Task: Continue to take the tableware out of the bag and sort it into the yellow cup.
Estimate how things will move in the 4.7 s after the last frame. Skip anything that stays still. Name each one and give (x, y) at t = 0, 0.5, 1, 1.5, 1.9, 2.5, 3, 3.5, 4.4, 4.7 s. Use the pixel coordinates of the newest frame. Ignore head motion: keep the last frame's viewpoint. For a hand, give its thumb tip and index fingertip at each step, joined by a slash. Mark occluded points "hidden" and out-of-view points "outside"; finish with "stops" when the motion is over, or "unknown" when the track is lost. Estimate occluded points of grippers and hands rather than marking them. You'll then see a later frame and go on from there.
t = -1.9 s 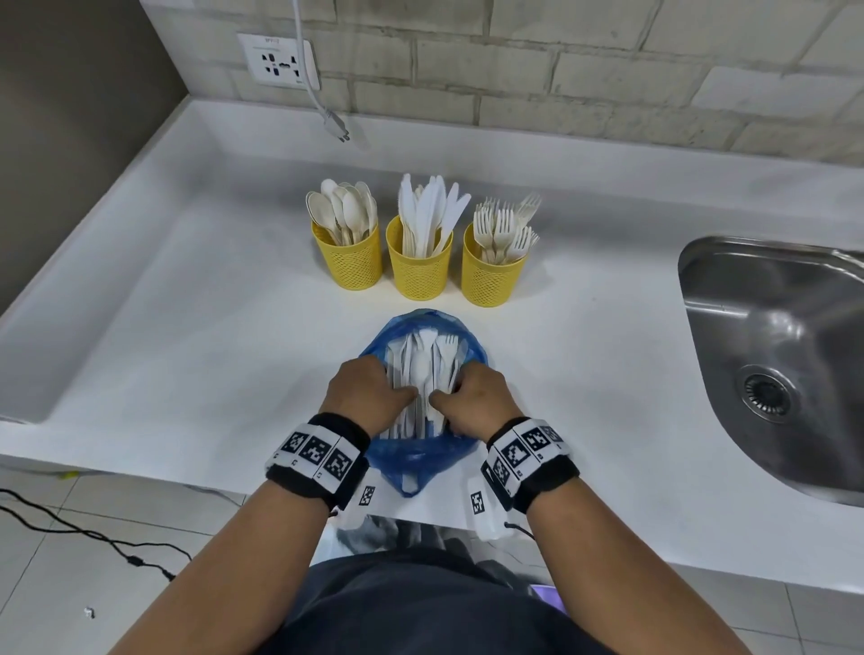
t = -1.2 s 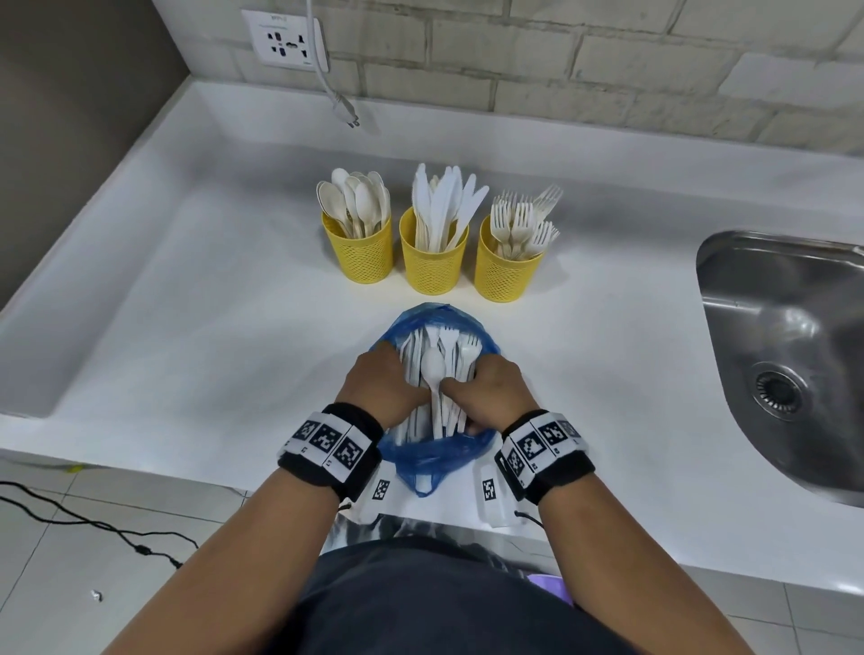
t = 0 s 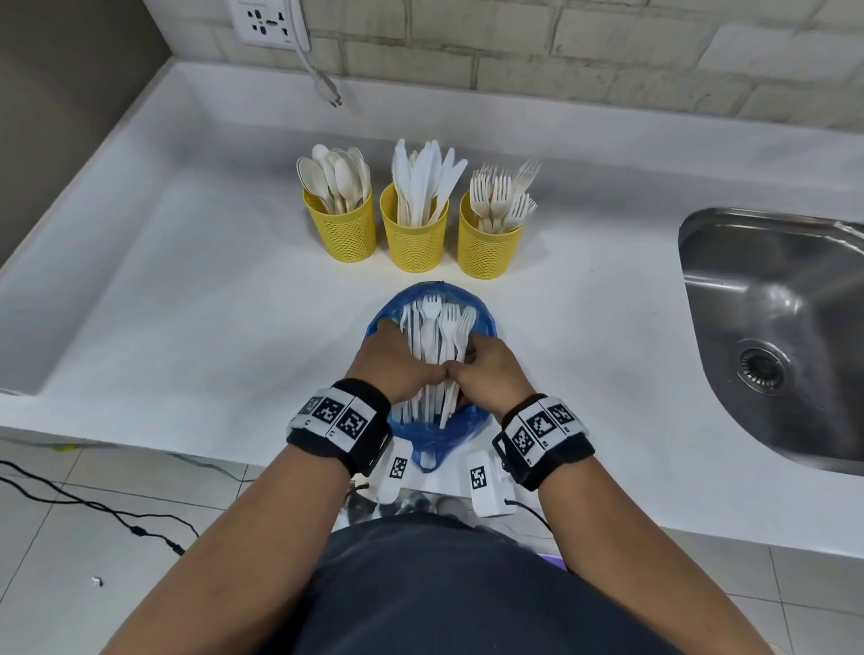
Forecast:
bunch of mixed white plastic cutlery: (435, 354) (437, 349) (435, 342) (432, 339) (424, 332) (418, 317) (427, 319) (435, 324) (434, 304) (441, 309)
left hand: (443, 370)/(405, 336) (437, 363)/(430, 361) (434, 366)/(441, 362) (436, 363)/(435, 368) (428, 358)/(433, 360) (432, 335)/(434, 332) (438, 355)/(440, 343) (436, 350)/(433, 353) (453, 343)/(446, 315) (444, 350)/(446, 337)
right hand: (444, 367)/(450, 363) (451, 361)/(449, 363) (445, 350)/(440, 334) (444, 350)/(441, 348) (442, 337)/(449, 344) (447, 337)/(439, 340) (440, 315)/(432, 317) (460, 310)/(438, 304) (463, 290)/(452, 289) (489, 242)/(477, 214)

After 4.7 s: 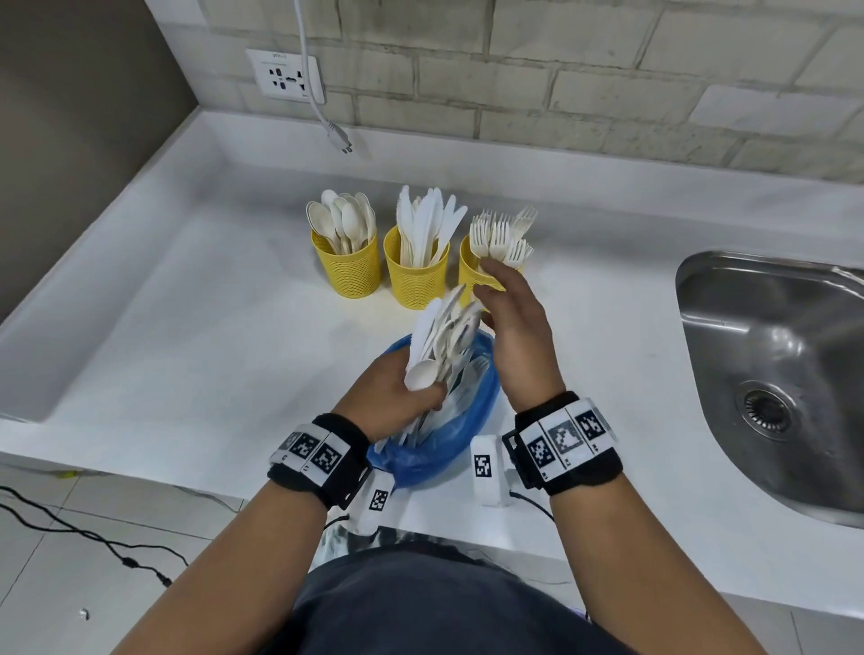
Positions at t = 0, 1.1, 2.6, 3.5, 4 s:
bunch of mixed white plastic cutlery: (439, 348) (431, 343) (422, 284) (366, 246) (422, 286)
left hand: (440, 390)/(442, 376) (453, 362)/(452, 331) (456, 316)/(441, 282) (418, 261)/(422, 272) (469, 318)/(453, 294)
right hand: (484, 288)/(474, 261) (451, 275)/(477, 203) (404, 353)/(413, 333) (427, 377)/(407, 363) (449, 308)/(408, 302)

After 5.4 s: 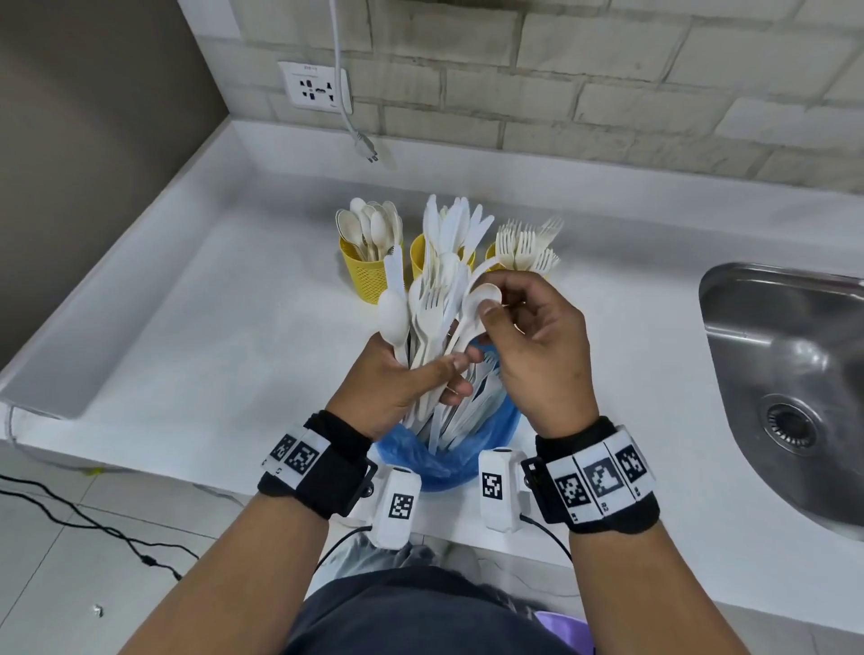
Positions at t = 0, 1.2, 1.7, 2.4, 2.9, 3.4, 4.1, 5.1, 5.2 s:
bunch of mixed white plastic cutlery: (429, 331) (340, 272) (347, 266) (350, 272) (340, 261) (348, 271) (374, 282) (380, 285) (381, 285)
bunch of white plastic knives: hidden hidden hidden hidden hidden hidden (381, 251) (414, 214) (420, 215)
left hand: (461, 353)/(468, 331) (372, 303)/(380, 280) (377, 300)/(385, 275) (387, 305)/(389, 279) (367, 281)/(366, 260) (370, 291)/(362, 276) (380, 301)/(379, 266) (385, 305)/(383, 268) (388, 306)/(386, 270)
right hand: (488, 304)/(480, 289) (389, 243)/(389, 222) (395, 257)/(388, 230) (379, 252)/(384, 257) (378, 271)/(389, 233) (354, 217)/(348, 200) (397, 238)/(393, 236) (413, 213)/(413, 234) (402, 223)/(394, 224)

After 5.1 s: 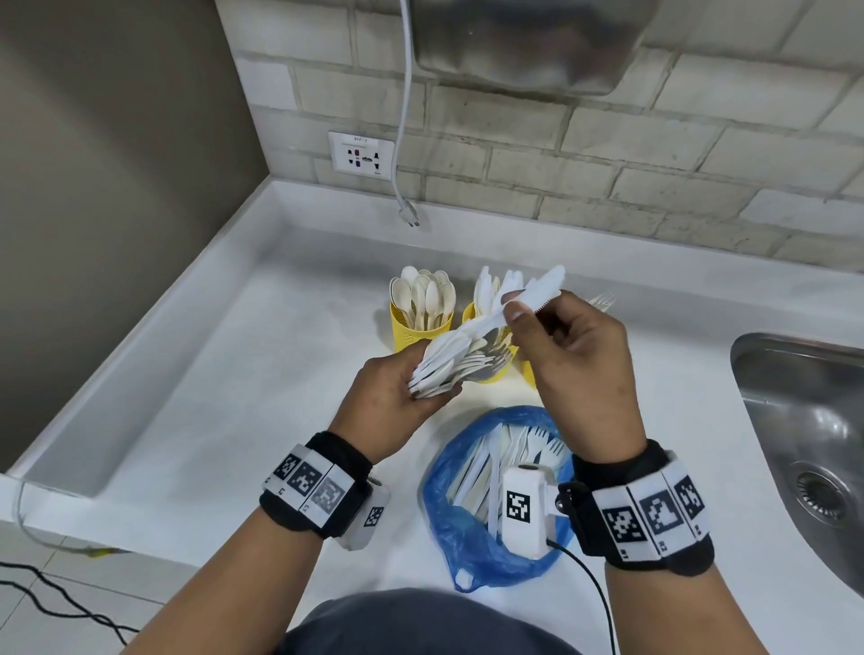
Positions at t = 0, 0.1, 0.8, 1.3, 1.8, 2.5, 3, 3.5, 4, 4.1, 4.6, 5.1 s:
bunch of mixed white plastic cutlery: (452, 363) (454, 364) (454, 353) (445, 368) (451, 371) (456, 369) (449, 361) (447, 357) (435, 392) (438, 402) (445, 424) (449, 436)
bunch of white plastic knives: (513, 305) (518, 306) (610, 250) (505, 307) (561, 281) (547, 292) (634, 305) (607, 258) (502, 322) (501, 329) (580, 322) (586, 334)
left hand: (458, 385)/(455, 346) (462, 386)/(459, 348) (466, 392)/(456, 376) (463, 393)/(462, 365) (462, 394)/(459, 368) (471, 397)/(467, 382) (473, 399)/(469, 393) (464, 391)/(456, 386) (453, 421)/(449, 404) (456, 433)/(449, 417) (446, 466)/(444, 439) (454, 476)/(451, 456)
right hand: (513, 304)/(509, 323) (499, 313)/(488, 312) (573, 261)/(560, 277) (478, 335)/(476, 340) (531, 291)/(528, 309) (500, 303)/(501, 321) (637, 277)/(620, 274) (543, 257)/(575, 309) (450, 358)/(452, 351) (450, 366)/(456, 357) (498, 336)/(503, 336) (523, 335)/(512, 359)

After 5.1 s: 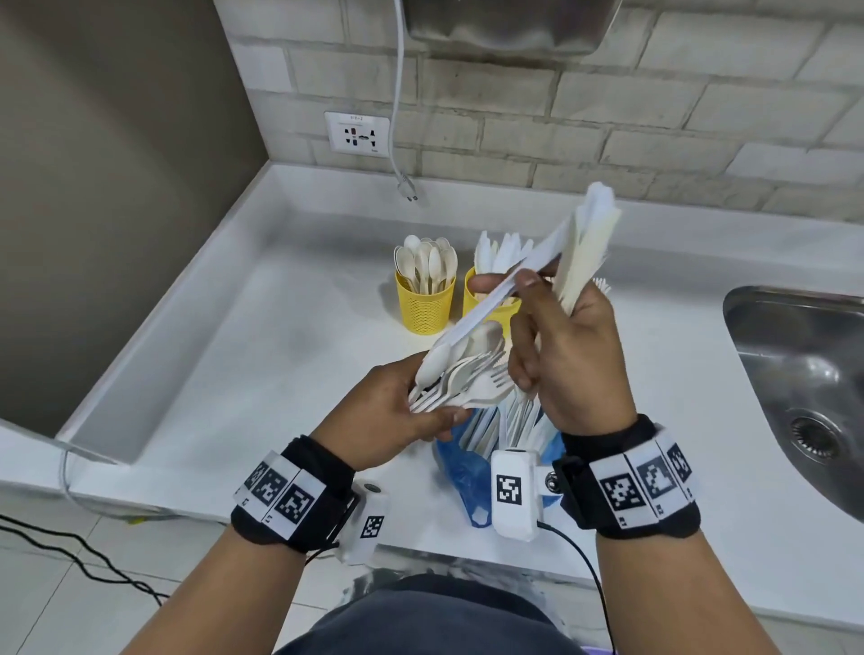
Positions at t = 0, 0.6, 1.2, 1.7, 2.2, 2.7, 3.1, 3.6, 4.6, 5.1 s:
bunch of mixed white plastic cutlery: (459, 374) (424, 359) (414, 355) (412, 356) (425, 359) (464, 352) (504, 354) (520, 344) (527, 359) (534, 358)
bunch of white plastic knives: (578, 263) (622, 297) (523, 286) (489, 299) (523, 289) (580, 280) (669, 278) (667, 349) (630, 310) (664, 318)
left hand: (465, 410)/(462, 391) (453, 382)/(457, 388) (450, 382)/(461, 353) (437, 384)/(448, 361) (448, 387)/(457, 367) (485, 382)/(494, 355) (533, 384)/(540, 358) (549, 363)/(562, 357) (570, 356)/(570, 353) (581, 347)/(579, 354)
right hand: (522, 271)/(513, 291) (615, 273)/(594, 282) (466, 320)/(486, 307) (462, 316)/(471, 308) (477, 313)/(487, 322) (539, 293)/(553, 317) (631, 276)/(632, 287) (668, 310)/(669, 315) (599, 308)/(588, 334) (639, 307)/(608, 327)

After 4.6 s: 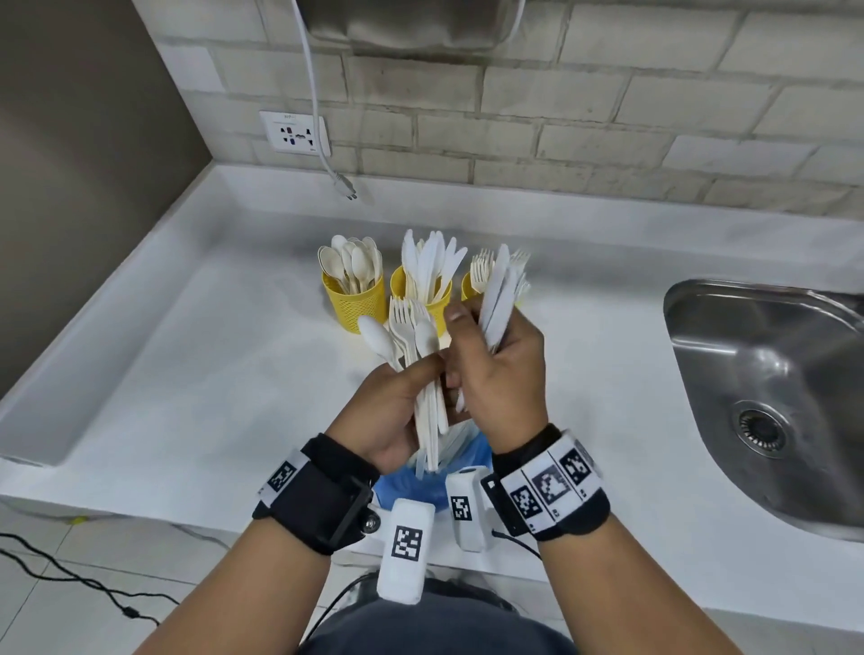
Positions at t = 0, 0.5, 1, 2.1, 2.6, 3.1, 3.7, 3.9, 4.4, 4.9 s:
bunch of mixed white plastic cutlery: (416, 359) (425, 358) (435, 354) (349, 321) (341, 311) (350, 311) (346, 304) stops
bunch of white plastic knives: (495, 311) (536, 319) (644, 342) (506, 250) (429, 251) (423, 255) stops
left hand: (455, 356)/(462, 353) (465, 347)/(475, 353) (476, 351)/(484, 353) (388, 327)/(381, 339) (379, 323)/(377, 334) (386, 324)/(384, 336) (382, 318)/(379, 326) (385, 319)/(382, 326) stops
right hand: (456, 310)/(453, 335) (498, 308)/(483, 327) (603, 321)/(574, 342) (468, 232)/(461, 263) (408, 251)/(428, 279) (404, 260)/(425, 277) (421, 290)/(424, 277) (420, 303)/(421, 303) (419, 300)/(418, 301) (408, 277)/(393, 276)

